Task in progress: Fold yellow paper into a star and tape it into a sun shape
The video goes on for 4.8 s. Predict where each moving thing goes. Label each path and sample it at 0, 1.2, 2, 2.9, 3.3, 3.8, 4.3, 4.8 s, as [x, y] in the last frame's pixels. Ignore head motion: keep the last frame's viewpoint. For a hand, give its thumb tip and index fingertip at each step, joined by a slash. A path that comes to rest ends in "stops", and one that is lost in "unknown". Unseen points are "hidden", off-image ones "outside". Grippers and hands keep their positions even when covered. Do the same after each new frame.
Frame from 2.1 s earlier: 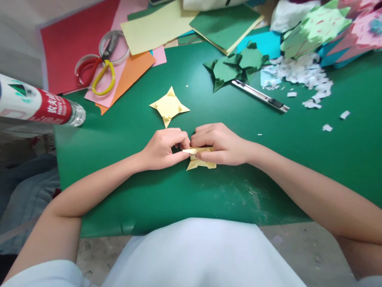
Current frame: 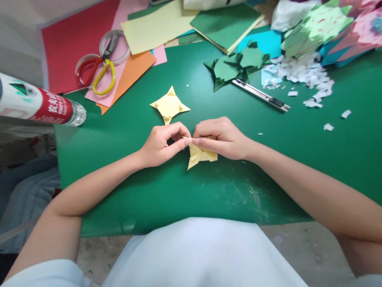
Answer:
left hand: [196, 142]/[188, 142] [194, 146]/[190, 146] [197, 146]/[188, 147] [190, 140]/[184, 149] [188, 139]/[181, 148] [186, 136]/[181, 147] [183, 139]/[177, 147] [183, 139]/[177, 147]
right hand: [192, 139]/[200, 147] [195, 140]/[207, 149] [193, 142]/[206, 150] [190, 144]/[205, 150] [186, 152]/[199, 149] [190, 145]/[197, 146] [192, 142]/[192, 139] [189, 139]/[193, 142]

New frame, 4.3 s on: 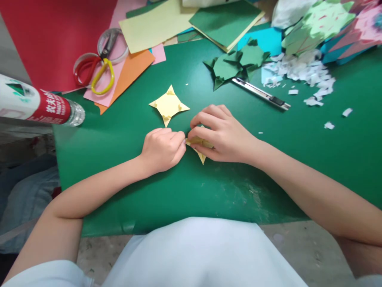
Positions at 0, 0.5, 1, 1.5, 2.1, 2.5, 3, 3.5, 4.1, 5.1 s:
left hand: [182, 138]/[177, 147] [182, 139]/[176, 147] [181, 139]/[177, 144] [178, 135]/[176, 135] [177, 136]/[180, 135] [187, 156]/[189, 144] [185, 159]/[191, 141] [186, 159]/[189, 143] [186, 162]/[191, 143] [194, 163]/[195, 142]
right hand: [191, 142]/[191, 139] [189, 139]/[192, 141] [189, 137]/[192, 141] [189, 138]/[193, 139] [190, 137]/[192, 139] [189, 137]/[193, 140] [188, 136]/[193, 140] [192, 137]/[192, 135] [193, 135]/[194, 137] [201, 126]/[199, 128]

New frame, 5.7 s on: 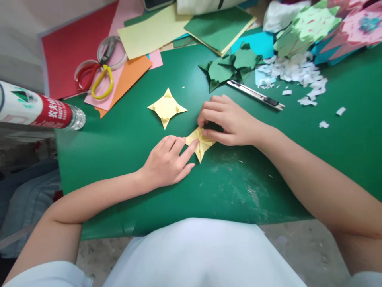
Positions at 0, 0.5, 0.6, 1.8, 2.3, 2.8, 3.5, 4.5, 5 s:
partly folded yellow paper star: [200, 142] [195, 144] [194, 146] [187, 140] [187, 140] [187, 140] [188, 142] [189, 147] [181, 143]
left hand: [193, 163]/[196, 141] [189, 148]/[188, 136] [191, 149]/[188, 140] [184, 140]/[184, 130] [184, 140]/[184, 131] [185, 140]/[184, 131] [182, 141]/[185, 133] [185, 144]/[181, 140] [182, 141]/[182, 130]
right hand: [200, 131]/[202, 129] [203, 135]/[204, 136] [202, 138]/[203, 138] [189, 135]/[189, 131] [189, 135]/[189, 131] [190, 133]/[189, 132] [195, 132]/[191, 133] [191, 138]/[192, 139] [189, 136]/[186, 135]

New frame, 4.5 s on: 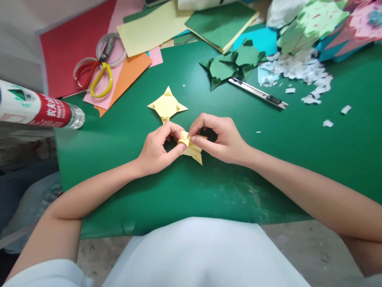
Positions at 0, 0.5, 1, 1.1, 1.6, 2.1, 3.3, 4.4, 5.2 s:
partly folded yellow paper star: [190, 146] [182, 142] [183, 141] [183, 142] [183, 142] [183, 142] [185, 144] [184, 147] [184, 148]
left hand: [185, 144]/[182, 139] [182, 141]/[182, 129] [186, 140]/[188, 130] [188, 141]/[188, 132] [186, 140]/[187, 129] [186, 139]/[187, 129] [185, 142]/[184, 138] [185, 140]/[182, 144] [183, 145]/[183, 139]
right hand: [191, 137]/[192, 138] [189, 136]/[187, 134] [184, 141]/[188, 136] [185, 138]/[189, 135] [185, 143]/[196, 137] [185, 140]/[187, 131] [187, 132]/[187, 134] [183, 138]/[187, 138] [190, 129]/[193, 138]

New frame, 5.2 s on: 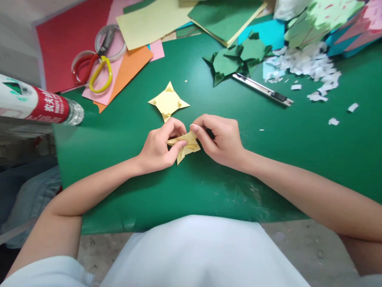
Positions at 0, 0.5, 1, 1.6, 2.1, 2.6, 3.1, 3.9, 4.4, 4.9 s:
partly folded yellow paper star: [186, 145] [183, 138] [186, 136] [191, 142] [191, 142] [192, 142] [190, 138] [188, 141] [189, 140] [202, 145]
left hand: [184, 142]/[184, 136] [188, 133]/[178, 127] [184, 128]/[178, 124] [182, 131]/[183, 134] [181, 132]/[181, 135] [179, 131]/[180, 134] [181, 131]/[178, 133] [180, 132]/[176, 135] [181, 130]/[176, 135] [192, 137]/[182, 139]
right hand: [192, 126]/[195, 135] [189, 133]/[192, 131] [186, 133]/[196, 137] [186, 140]/[191, 133] [185, 137]/[189, 132] [185, 137]/[189, 132] [183, 136]/[189, 136] [184, 139]/[190, 139] [185, 137]/[190, 142] [187, 140]/[202, 144]

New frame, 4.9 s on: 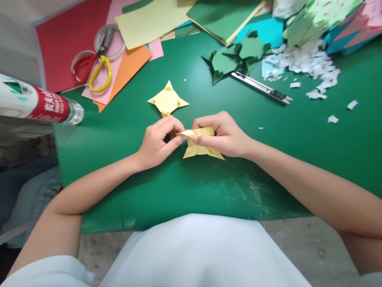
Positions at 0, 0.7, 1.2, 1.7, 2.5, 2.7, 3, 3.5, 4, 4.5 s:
left hand: [191, 135]/[181, 137] [192, 142]/[181, 147] [194, 144]/[183, 146] [193, 140]/[186, 144] [189, 136]/[184, 142] [186, 134]/[183, 140] [184, 134]/[180, 143] [186, 134]/[182, 141] [194, 144]/[184, 143] [190, 137]/[182, 143]
right hand: [186, 138]/[202, 142] [188, 147]/[201, 148] [190, 147]/[209, 146] [194, 143]/[211, 144] [189, 138]/[203, 144] [192, 136]/[205, 143] [193, 137]/[204, 144] [193, 138]/[205, 144] [193, 141]/[204, 146] [190, 139]/[200, 145]

